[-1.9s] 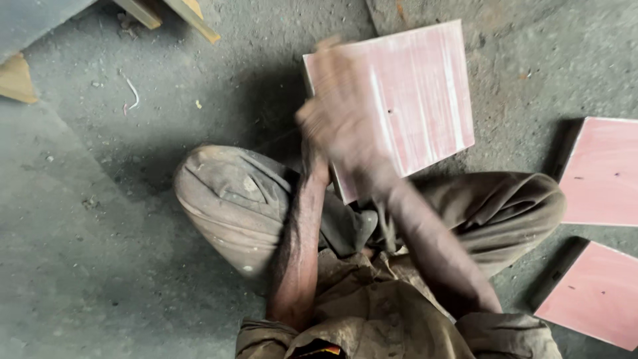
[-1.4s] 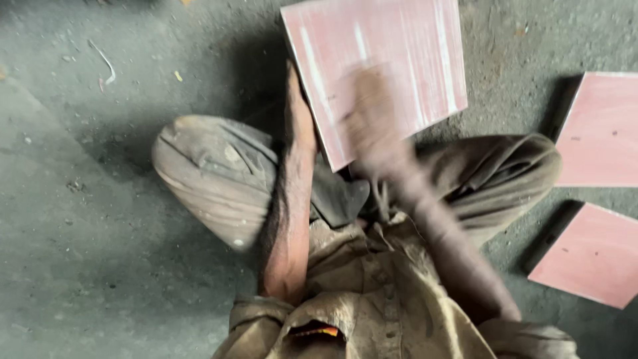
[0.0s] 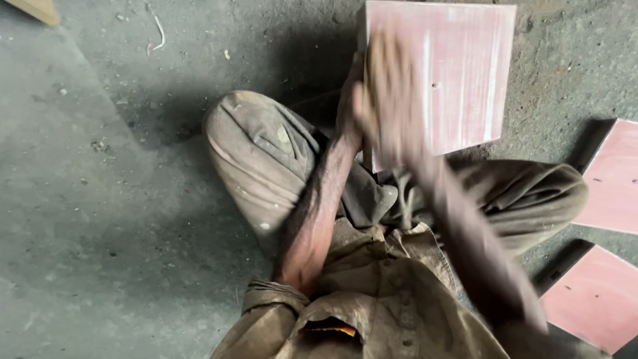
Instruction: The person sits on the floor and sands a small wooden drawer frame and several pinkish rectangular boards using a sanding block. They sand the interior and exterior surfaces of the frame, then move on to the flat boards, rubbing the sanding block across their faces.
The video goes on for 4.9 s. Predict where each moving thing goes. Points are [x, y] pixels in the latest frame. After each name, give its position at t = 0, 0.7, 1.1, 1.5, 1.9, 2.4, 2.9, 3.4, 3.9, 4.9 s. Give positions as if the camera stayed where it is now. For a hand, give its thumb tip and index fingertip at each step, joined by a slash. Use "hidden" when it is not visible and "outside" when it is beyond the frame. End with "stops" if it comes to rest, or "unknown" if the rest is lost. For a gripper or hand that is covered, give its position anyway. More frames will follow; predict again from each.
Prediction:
sanding block: [384, 60] [383, 58] [382, 127] [380, 172] [390, 145] [388, 144] [391, 48] [392, 47] [418, 134] [450, 81]
pink board with white streaks: [436, 82] [442, 81] [446, 82] [443, 83] [438, 77] [440, 81] [439, 81] [437, 84] [431, 84] [415, 97]
left hand: [360, 70]/[364, 46] [365, 70]/[371, 46] [363, 72]/[371, 55] [361, 73]/[366, 47] [361, 68]/[363, 43] [357, 65]/[367, 41] [359, 68]/[375, 42] [356, 69]/[365, 46] [351, 70]/[355, 50] [338, 78]/[340, 58]
right hand: [361, 116]/[378, 68] [354, 96]/[372, 45] [352, 142]/[365, 94] [356, 190]/[372, 145] [360, 168]/[379, 112] [357, 160]/[379, 108] [360, 116]/[383, 65] [368, 109]/[393, 61] [393, 141]/[418, 105] [416, 90]/[450, 60]

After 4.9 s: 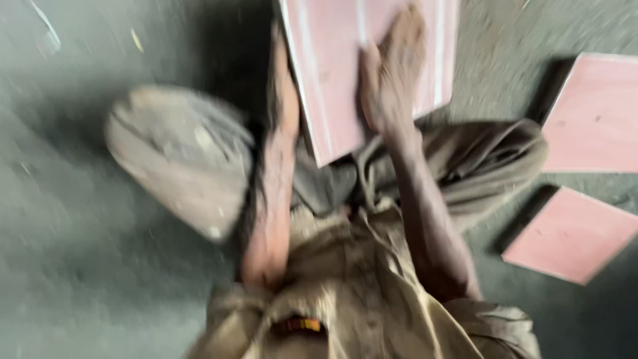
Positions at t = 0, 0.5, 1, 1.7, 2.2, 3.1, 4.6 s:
sanding block: [403, 35] outside [416, 8] [415, 1] outside outside [280, 2]
pink board with white streaks: [369, 58] [354, 57] [350, 53] [348, 53] [349, 51] [342, 53] [362, 44]
left hand: [279, 48]/[279, 23] [262, 53]/[283, 36] [254, 54]/[263, 38] [252, 47]/[261, 34] [251, 47]/[266, 32] [247, 44]/[264, 27] [251, 44]/[270, 7]
right hand: [367, 50]/[401, 10] outside [388, 28]/[422, 2] [383, 16]/outside outside [373, 21]/outside [294, 35]/outside

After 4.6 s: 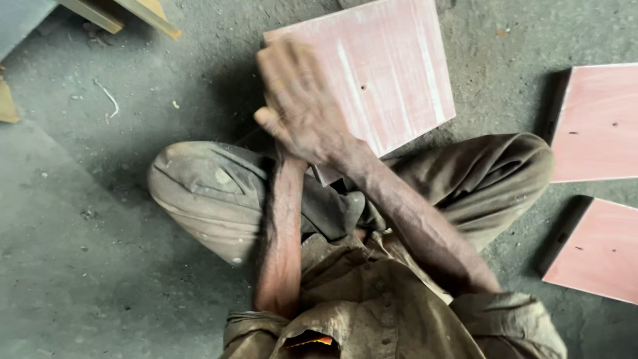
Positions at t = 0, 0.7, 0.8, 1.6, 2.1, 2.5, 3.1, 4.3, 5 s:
sanding block: [285, 64] [359, 17] [286, 52] [325, 144] [430, 106] [415, 73] [423, 121] [426, 123] [393, 59]
pink board with white streaks: [362, 86] [367, 88] [367, 88] [364, 84] [359, 82] [354, 87] [352, 93] [350, 93] [346, 91]
left hand: [264, 100]/[279, 67] [276, 98]/[285, 74] [260, 111]/[269, 67] [277, 90]/[278, 74] [281, 90]/[271, 76] [266, 98]/[275, 85] [267, 92]/[279, 75] [270, 96]/[283, 83] [260, 94]/[278, 77]
right hand: [299, 88]/[301, 40] [329, 47]/[343, 6] [296, 84]/[298, 39] [338, 161]/[347, 122] [383, 126]/[398, 105] [392, 81]/[422, 54] [395, 103]/[423, 81] [390, 96]/[423, 74] [362, 83]/[389, 50]

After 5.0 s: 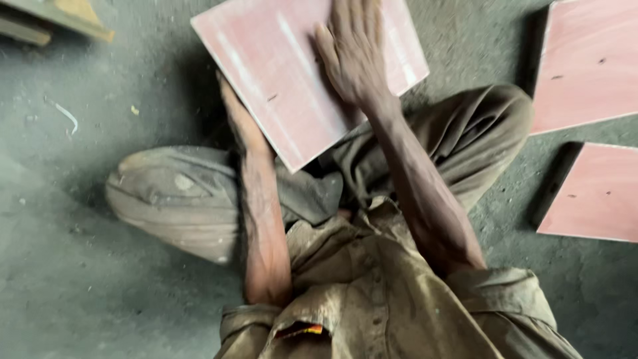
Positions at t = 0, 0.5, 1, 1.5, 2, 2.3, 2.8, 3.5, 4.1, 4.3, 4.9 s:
sanding block: [355, 20] [367, 100] [377, 121] [338, 89] [312, 22] [296, 115] outside [411, 20] [303, 103] [422, 52] [287, 107]
pink board with white streaks: [313, 64] [317, 59] [322, 60] [332, 50] [334, 47] [337, 45] [339, 53] [337, 52] [329, 48] stops
left hand: [219, 82]/[238, 59] [224, 81]/[236, 60] [226, 77]/[229, 58] [239, 74]/[240, 55] [240, 71]/[239, 52] [244, 70]/[244, 50] [261, 74]/[256, 56] [247, 76]/[244, 56] [234, 69]/[233, 43] stops
right hand: [326, 53]/[351, 10] [332, 105]/[354, 61] [341, 129]/[357, 85] [316, 127]/[312, 69] [301, 88]/[298, 23] [283, 155]/[266, 93] outside [363, 22]/outside [304, 137]/[310, 98] [364, 74]/[378, 42] [306, 129]/[308, 90]

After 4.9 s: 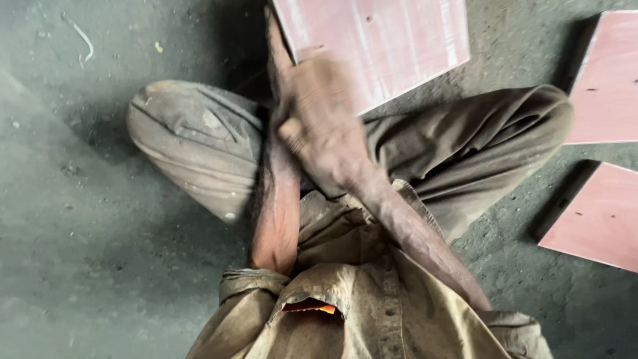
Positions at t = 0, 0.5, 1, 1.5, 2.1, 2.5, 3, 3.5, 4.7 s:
sanding block: [317, 78] [350, 7] outside [366, 1] [347, 102] [345, 108] [319, 23] outside [362, 6]
pink board with white streaks: [369, 30] [371, 27] [375, 34] [385, 23] [392, 18] [394, 17] [395, 11] [393, 19] [373, 37]
left hand: [270, 30]/[272, 7] [292, 48]/[288, 7] [292, 46]/[290, 31] [301, 37]/[296, 17] [306, 25]/[304, 0] [308, 20]/outside [308, 20]/outside [299, 29]/[304, 11] [291, 41]/[286, 18]
right hand: [332, 104]/[342, 64] [353, 22]/outside outside [352, 52]/outside [317, 128]/[324, 64] [313, 129]/[319, 67] [303, 90]/[314, 22] [337, 46]/outside [323, 45]/outside

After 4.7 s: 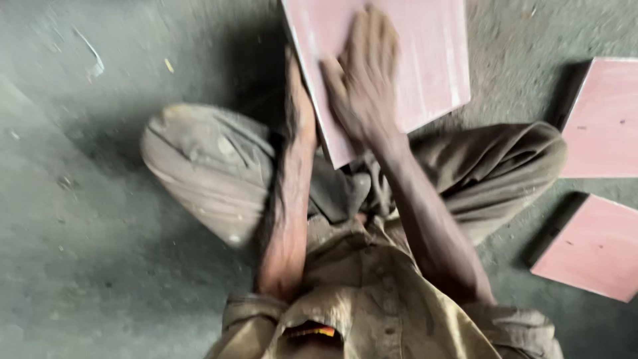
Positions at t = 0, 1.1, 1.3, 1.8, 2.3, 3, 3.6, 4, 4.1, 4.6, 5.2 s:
sanding block: [371, 38] [436, 110] [415, 39] [442, 92] [418, 46] outside [447, 70] [448, 56] [446, 95] outside [443, 74]
pink board with white streaks: [379, 66] [363, 72] [360, 69] [356, 68] [360, 62] [362, 70] [362, 68] [361, 69] [363, 68] [380, 61] [377, 52]
left hand: [299, 65]/[295, 42] [278, 69]/[268, 54] [275, 67]/[272, 51] [270, 61]/[275, 46] [258, 61]/[281, 36] [280, 70]/[281, 60] [282, 70]/[282, 57] [278, 69]/[285, 56] [281, 68]/[285, 55] [299, 67]/[289, 47] [289, 57]/[296, 39]
right hand: [331, 72]/[359, 30] [405, 86]/[437, 66] [390, 68]/[424, 42] [391, 108]/[399, 89] [369, 58]/[399, 21] outside [420, 46]/[452, 29] [418, 43]/[447, 29] [426, 67]/[459, 53] [330, 15]/outside [396, 84]/[422, 51]

